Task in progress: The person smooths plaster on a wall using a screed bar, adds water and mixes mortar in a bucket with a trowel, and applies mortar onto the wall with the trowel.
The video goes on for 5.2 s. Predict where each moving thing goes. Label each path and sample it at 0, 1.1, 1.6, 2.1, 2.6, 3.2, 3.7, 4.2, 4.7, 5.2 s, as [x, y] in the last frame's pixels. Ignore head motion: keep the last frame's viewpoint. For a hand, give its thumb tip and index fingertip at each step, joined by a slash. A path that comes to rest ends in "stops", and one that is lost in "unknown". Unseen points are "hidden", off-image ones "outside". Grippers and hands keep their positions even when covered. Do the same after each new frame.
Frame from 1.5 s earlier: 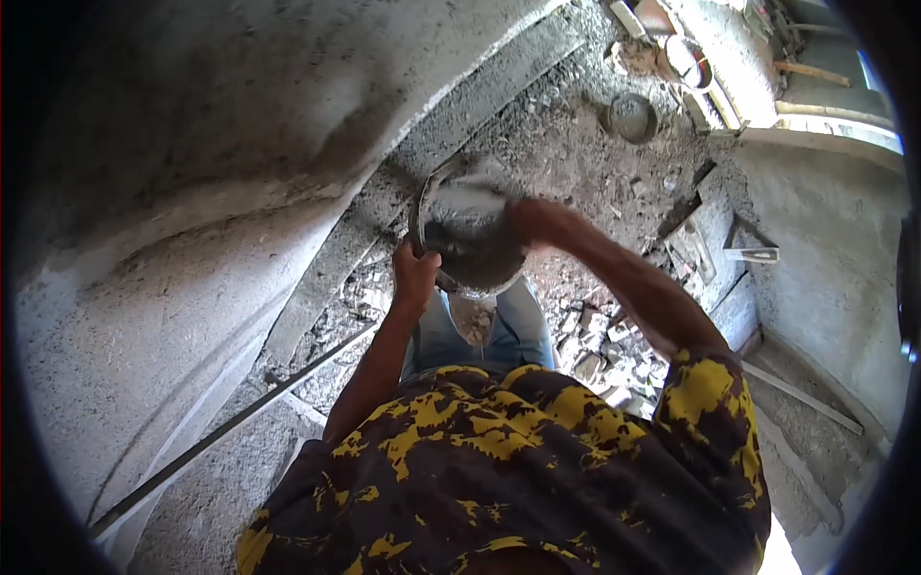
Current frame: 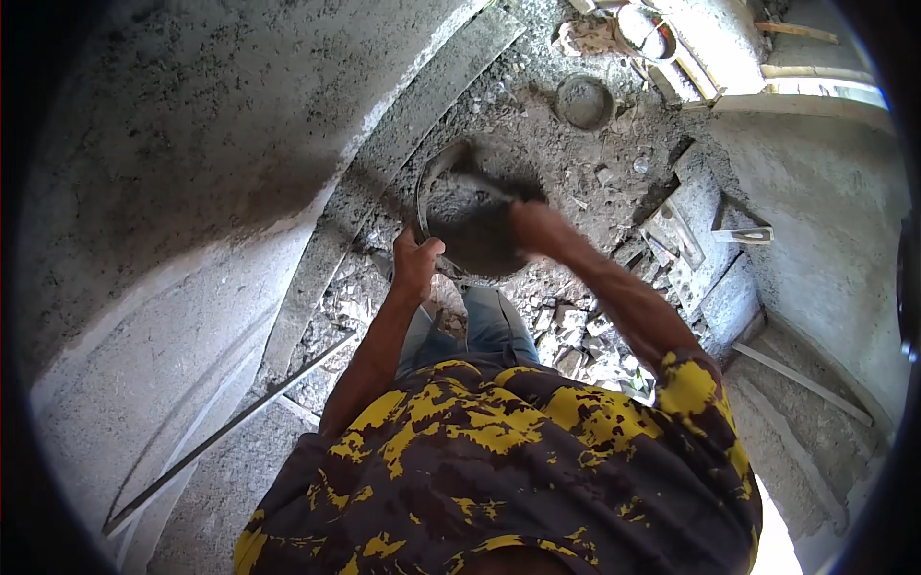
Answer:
grey mortar bucket: [479, 208] [483, 188] [402, 202] [331, 246] [343, 232] [410, 194] [403, 222] [338, 233] [398, 195] [448, 186]
trowel with wooden handle: [486, 183] [496, 214] [654, 235] [381, 94] [367, 215] [426, 215] [641, 252] [359, 121] [409, 194] [456, 201]
left hand: [439, 247]/[438, 227] [436, 231]/[432, 201] [367, 236]/[362, 208] [310, 282]/[301, 261] [318, 265]/[315, 247] [370, 231]/[366, 201] [337, 233]/[333, 207] [308, 261]/[300, 244] [364, 225]/[363, 211] [410, 215]/[407, 192]
right hand: [510, 246]/[514, 234] [513, 269]/[511, 255] [633, 268]/[625, 263] [371, 142]/[378, 139] [388, 244]/[391, 243] [440, 264]/[445, 245] [607, 251]/[604, 254] [317, 150]/[327, 150] [425, 225]/[427, 226] [467, 242]/[472, 233]

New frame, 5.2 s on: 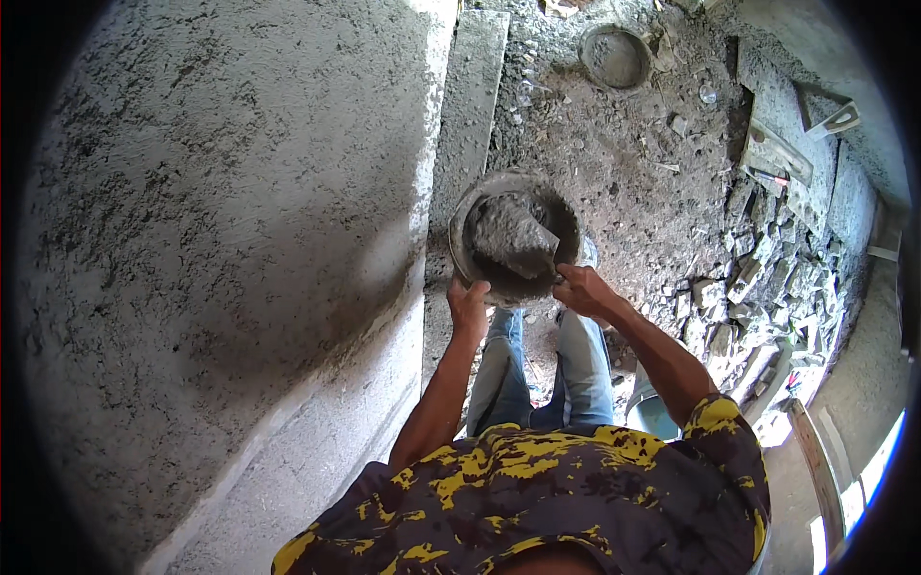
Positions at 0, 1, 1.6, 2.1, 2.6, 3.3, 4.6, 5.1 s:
grey mortar bucket: [514, 237] [437, 323] [472, 268] [516, 231] [451, 271] [435, 284] [448, 212] [414, 260]
trowel with wooden handle: [530, 249] hidden [487, 259] [542, 244] [800, 227] [458, 255] [756, 156] [407, 178]
left hand: [486, 287]/[475, 262] [411, 357]/[399, 341] [454, 314]/[448, 300] [484, 283]/[470, 254] [426, 315]/[414, 291] [417, 321]/[409, 304] [415, 254]/[404, 236] [406, 298]/[396, 282]
right hand: [558, 291]/[563, 276] [383, 273]/[392, 260] [518, 295]/[523, 292] [573, 297]/[577, 290] [732, 201]/[739, 212] [488, 286]/[493, 279] [694, 157]/[703, 167] [406, 225]/[414, 216]

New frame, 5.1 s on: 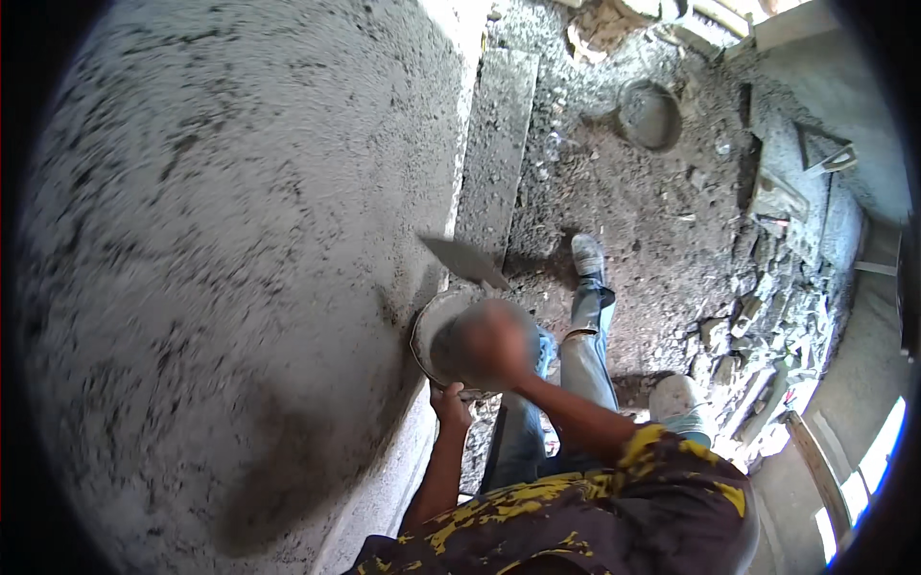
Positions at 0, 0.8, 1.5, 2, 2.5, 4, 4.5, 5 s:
grey mortar bucket: [463, 342] [564, 250] [482, 306] [495, 336] [509, 320] [492, 363] [494, 382] [551, 372]
trowel with wooden handle: [472, 267] [578, 267] [729, 201] [501, 124] [467, 78] [485, 301] [508, 329] [548, 380]
left hand: [460, 384]/[443, 365] [529, 312]/[512, 279] [469, 358]/[450, 338] [484, 383]/[464, 366] [507, 362]/[485, 349] [488, 403]/[470, 384] [481, 419]/[472, 399] [509, 423]/[495, 391]
right hand: [476, 324]/[483, 313] [609, 315]/[605, 297] [679, 195]/[678, 202] [485, 161]/[487, 174] [467, 95]/[466, 105] [502, 367]/[510, 349] [545, 361]/[550, 354] [577, 420]/[578, 410]

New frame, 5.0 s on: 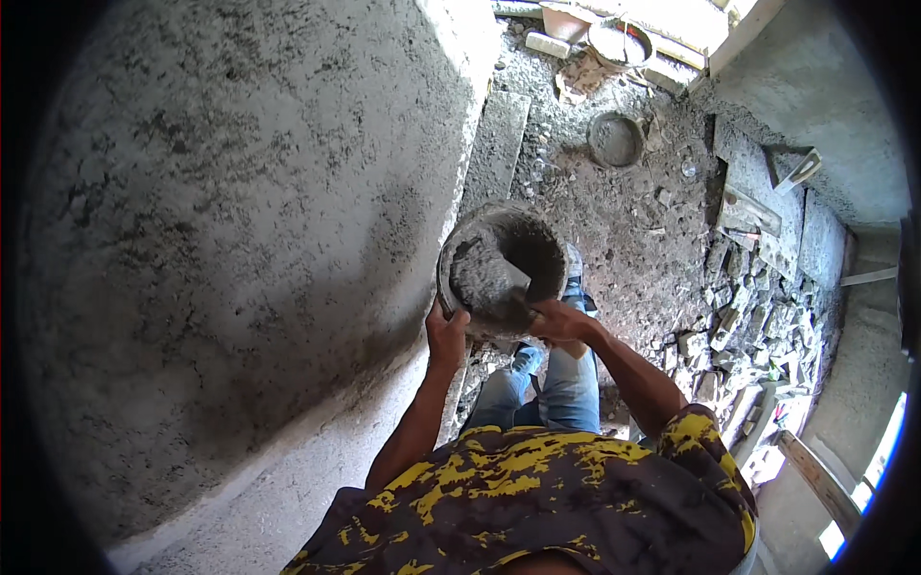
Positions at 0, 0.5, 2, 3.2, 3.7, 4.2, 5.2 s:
grey mortar bucket: [502, 269] [504, 212] [475, 227] [444, 306] [469, 317] [482, 301] [436, 324]
trowel with wooden handle: [504, 292] [665, 198] [492, 225] [649, 180] [489, 140] [470, 85] [736, 218]
left hand: [468, 311]/[459, 286] [467, 256]/[455, 236] [450, 285]/[442, 263] [418, 340]/[410, 324] [431, 341]/[421, 326] [464, 332]/[451, 323] [425, 359]/[415, 342]
right hand: [529, 330]/[532, 328] [652, 251]/[645, 245] [525, 255]/[533, 262] [587, 176]/[593, 184] [477, 161]/[478, 169] [464, 98]/[464, 106] [667, 192]/[680, 196]

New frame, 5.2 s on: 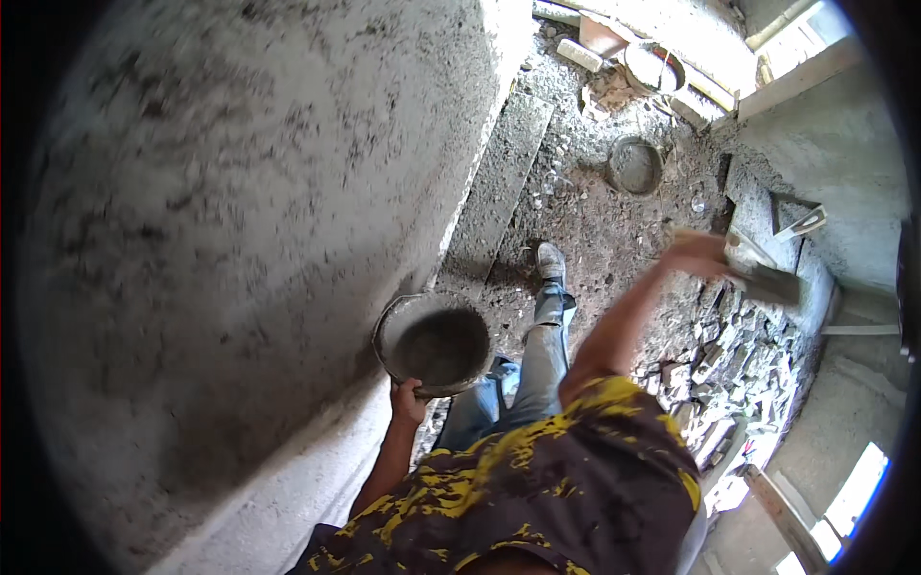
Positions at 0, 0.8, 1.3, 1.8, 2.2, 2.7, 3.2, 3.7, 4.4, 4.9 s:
grey mortar bucket: [433, 345] [468, 340] [504, 336] [531, 333] [509, 349] [529, 318] [596, 330] [547, 291] [423, 403] [455, 363]
trowel with wooden handle: [758, 280] [478, 328] [506, 331] [495, 299] [511, 345] [533, 349] [589, 324] [642, 288] [398, 270] [681, 352]
left hand: [419, 382]/[409, 361] [443, 392]/[431, 370] [488, 387]/[469, 359] [506, 395]/[492, 369] [501, 405]/[465, 378] [509, 390]/[462, 363] [527, 412]/[504, 372] [515, 345]/[498, 316] [413, 446]/[406, 430] [434, 396]/[425, 373]
right hand: [696, 243]/[708, 249] [505, 351]/[506, 334] [556, 330]/[554, 316] [553, 342]/[551, 329] [558, 354]/[572, 346] [560, 365]/[566, 366] [603, 338]/[593, 341] [655, 342]/[640, 341] [437, 325]/[451, 311] [655, 362]/[658, 363]

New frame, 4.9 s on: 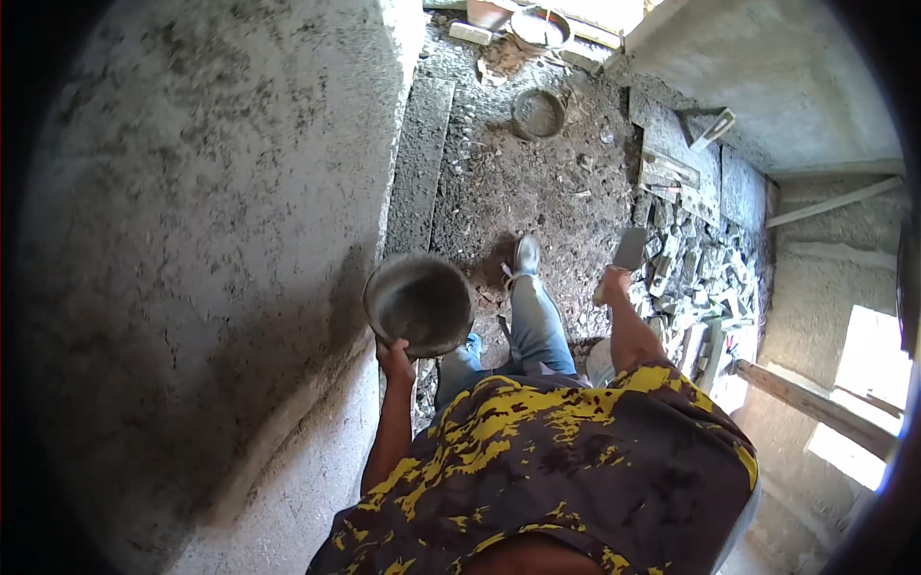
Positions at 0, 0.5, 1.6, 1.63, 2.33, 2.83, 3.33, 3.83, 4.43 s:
grey mortar bucket: [419, 305] [469, 182] [492, 123] [492, 124] [492, 124] [491, 130] [492, 130] [492, 133] [486, 166]
trowel with wooden handle: [627, 256] [582, 179] [535, 130] [535, 131] [540, 125] [547, 117] [537, 131] [536, 126] [508, 154]
left hand: [408, 340]/[394, 323] [451, 209]/[436, 195] [485, 134]/[474, 131] [486, 134]/[474, 132] [486, 135]/[472, 133] [485, 144]/[468, 140] [487, 143]/[475, 136] [488, 146]/[475, 143] [466, 182]/[460, 178]
right hand: [606, 271]/[609, 272] [597, 203]/[602, 204] [536, 150]/[537, 150] [534, 148]/[536, 148] [537, 145]/[539, 148] [556, 138]/[559, 134] [546, 143]/[549, 143] [546, 143]/[546, 146] [523, 183]/[525, 175]

